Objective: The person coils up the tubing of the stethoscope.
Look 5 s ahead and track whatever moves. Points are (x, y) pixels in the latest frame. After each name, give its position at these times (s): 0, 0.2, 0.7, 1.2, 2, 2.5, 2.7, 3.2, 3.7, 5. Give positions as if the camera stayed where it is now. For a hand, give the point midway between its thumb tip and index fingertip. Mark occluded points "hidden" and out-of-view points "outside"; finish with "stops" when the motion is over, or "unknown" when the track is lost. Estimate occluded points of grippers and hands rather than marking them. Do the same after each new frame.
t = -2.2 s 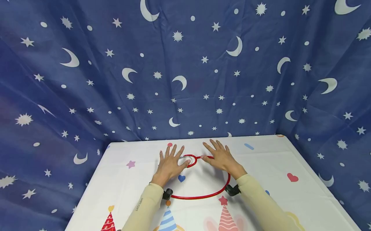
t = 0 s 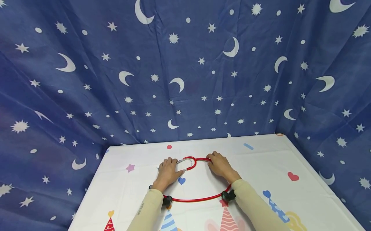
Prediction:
red stethoscope: (196, 161) (196, 160) (196, 159) (197, 157) (197, 153) (198, 154) (199, 154) (204, 156) (209, 159) (215, 172)
left hand: (180, 166) (180, 166) (181, 167) (181, 166) (181, 164) (180, 163) (180, 163) (184, 164) (190, 168) (199, 176)
right hand: (207, 161) (207, 160) (207, 156) (209, 155) (210, 154) (214, 153) (216, 154) (216, 149) (209, 149) (200, 158)

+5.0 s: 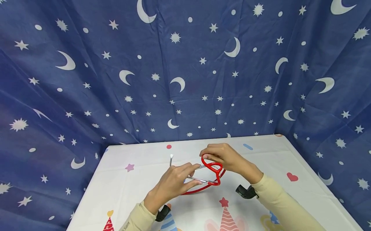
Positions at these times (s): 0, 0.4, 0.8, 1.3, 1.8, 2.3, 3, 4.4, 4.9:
red stethoscope: (216, 172) (213, 166) (210, 159) (197, 145) (192, 139) (183, 136) (186, 139) (209, 162) (213, 168)
left hand: (200, 176) (200, 172) (197, 166) (187, 154) (183, 150) (175, 146) (177, 148) (198, 166) (201, 170)
right hand: (201, 158) (203, 158) (204, 159) (200, 162) (200, 167) (203, 173) (209, 166) (209, 152) (208, 151)

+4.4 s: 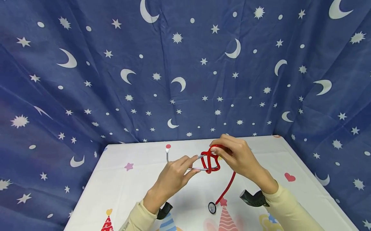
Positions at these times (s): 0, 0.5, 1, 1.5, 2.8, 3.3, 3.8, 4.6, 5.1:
red stethoscope: (210, 160) (213, 166) (219, 171) (214, 163) (192, 144) (187, 142) (185, 141) (195, 148) (200, 154)
left hand: (199, 164) (202, 169) (206, 174) (202, 168) (182, 153) (179, 152) (178, 151) (186, 156) (190, 160)
right hand: (211, 151) (209, 150) (209, 153) (207, 154) (200, 170) (199, 178) (205, 178) (208, 162) (207, 158)

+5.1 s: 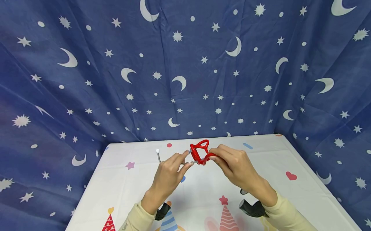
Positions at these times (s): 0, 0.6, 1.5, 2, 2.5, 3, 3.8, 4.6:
red stethoscope: (200, 153) (207, 161) (214, 173) (218, 177) (206, 161) (195, 148) (183, 140) (188, 143)
left hand: (191, 159) (197, 164) (202, 175) (206, 178) (196, 166) (189, 156) (178, 149) (181, 152)
right hand: (208, 157) (208, 156) (209, 162) (211, 160) (208, 159) (206, 162) (203, 170) (205, 173)

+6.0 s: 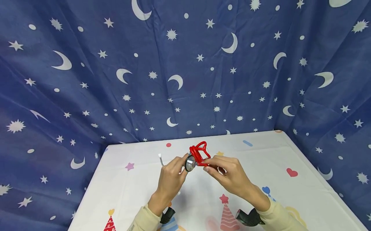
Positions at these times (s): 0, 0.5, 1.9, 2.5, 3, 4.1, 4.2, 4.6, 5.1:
red stethoscope: (199, 154) (201, 158) (207, 166) (205, 166) (206, 166) (203, 161) (202, 161) (199, 159) (200, 158)
left hand: (189, 161) (195, 165) (200, 170) (197, 170) (197, 170) (194, 167) stops
right hand: (203, 167) (203, 164) (204, 156) (203, 155) (199, 155) (202, 154) (203, 153) (204, 155) (207, 157)

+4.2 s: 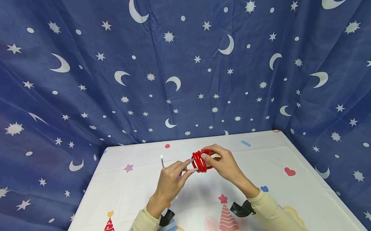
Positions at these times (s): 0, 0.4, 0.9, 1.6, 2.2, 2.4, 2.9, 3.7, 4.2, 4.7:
right hand: (201, 154) (202, 155) (205, 157) (206, 155) (208, 155) (208, 156) (208, 157) stops

